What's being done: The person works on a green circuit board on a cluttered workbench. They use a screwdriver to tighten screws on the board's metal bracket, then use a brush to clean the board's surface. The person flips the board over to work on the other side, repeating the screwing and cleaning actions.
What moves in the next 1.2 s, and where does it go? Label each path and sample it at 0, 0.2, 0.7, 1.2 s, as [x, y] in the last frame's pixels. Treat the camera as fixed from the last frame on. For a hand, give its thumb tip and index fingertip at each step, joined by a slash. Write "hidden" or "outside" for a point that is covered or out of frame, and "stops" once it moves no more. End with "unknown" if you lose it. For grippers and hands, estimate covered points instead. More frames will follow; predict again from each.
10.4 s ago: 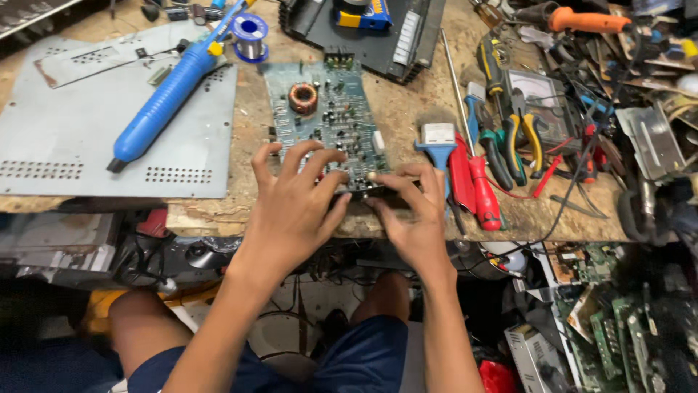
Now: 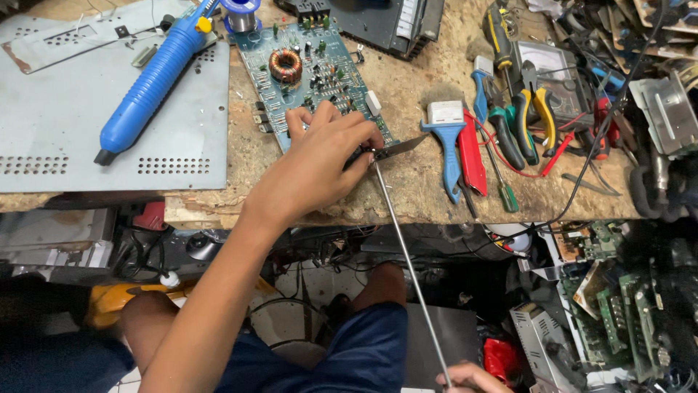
long red-handled screwdriver: [423, 306] [423, 307] [426, 303] [443, 308]
left hand: [374, 156]/[375, 155] [373, 165]/[377, 156] [362, 171]/[378, 158] [368, 172]/[382, 162]
right hand: [448, 389]/[439, 378] [441, 374]/[429, 363] [445, 365]/[436, 349] [459, 373]/[452, 357]

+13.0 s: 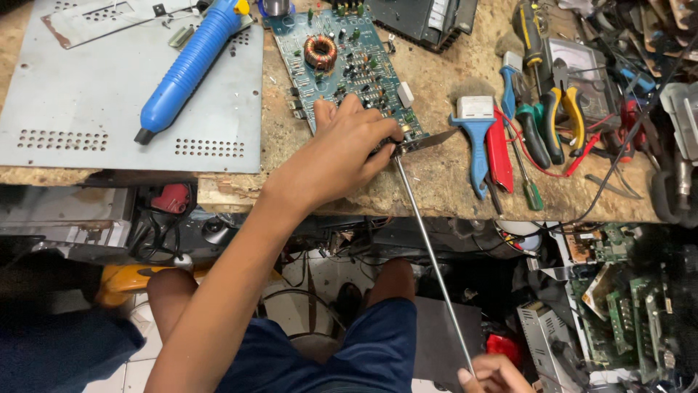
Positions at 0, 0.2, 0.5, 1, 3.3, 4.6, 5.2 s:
green circuit board with metal bracket: [347, 79] [346, 78] [346, 80] [351, 81] [370, 78] [345, 96] [345, 92]
long red-handled screwdriver: [448, 302] [443, 296] [440, 292] [442, 302] [494, 272] [518, 132] [518, 132]
left hand: [397, 149]/[397, 144] [398, 151]/[399, 145] [396, 153]/[396, 146] [388, 162]/[394, 160] [389, 163]/[391, 128] [356, 168]/[347, 143] [363, 172]/[352, 143]
right hand: [459, 372]/[462, 366] [461, 361]/[447, 356] [458, 356]/[451, 337] [452, 355]/[459, 344] [489, 349]/[500, 315] [405, 158]/[418, 141] [425, 149]/[434, 153]

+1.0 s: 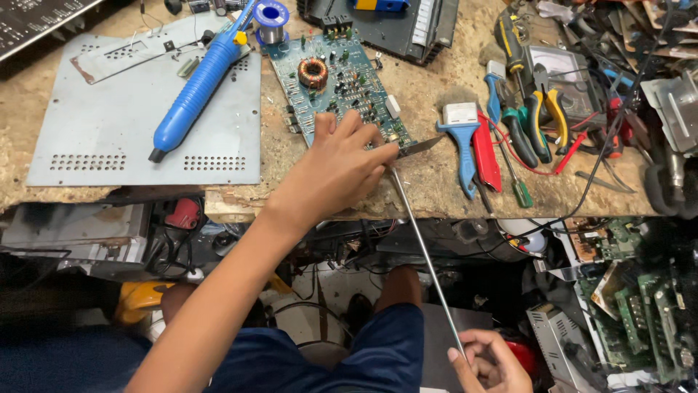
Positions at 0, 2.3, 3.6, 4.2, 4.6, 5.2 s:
green circuit board with metal bracket: [336, 94] [351, 90] [333, 107] [331, 103] [339, 98] [359, 109]
long red-handled screwdriver: [442, 300] [496, 272] [504, 133] stops
left hand: [375, 164]/[379, 162] [373, 164]/[372, 132] [344, 170]/[335, 149] [350, 173]/[339, 148] [340, 168]/[348, 139] [343, 166]/[354, 158]
right hand: [451, 350]/[458, 338] [495, 348]/[504, 314] [393, 162]/[403, 144] [410, 151]/[418, 155] [400, 159]/[420, 169] [430, 175]/[428, 187]

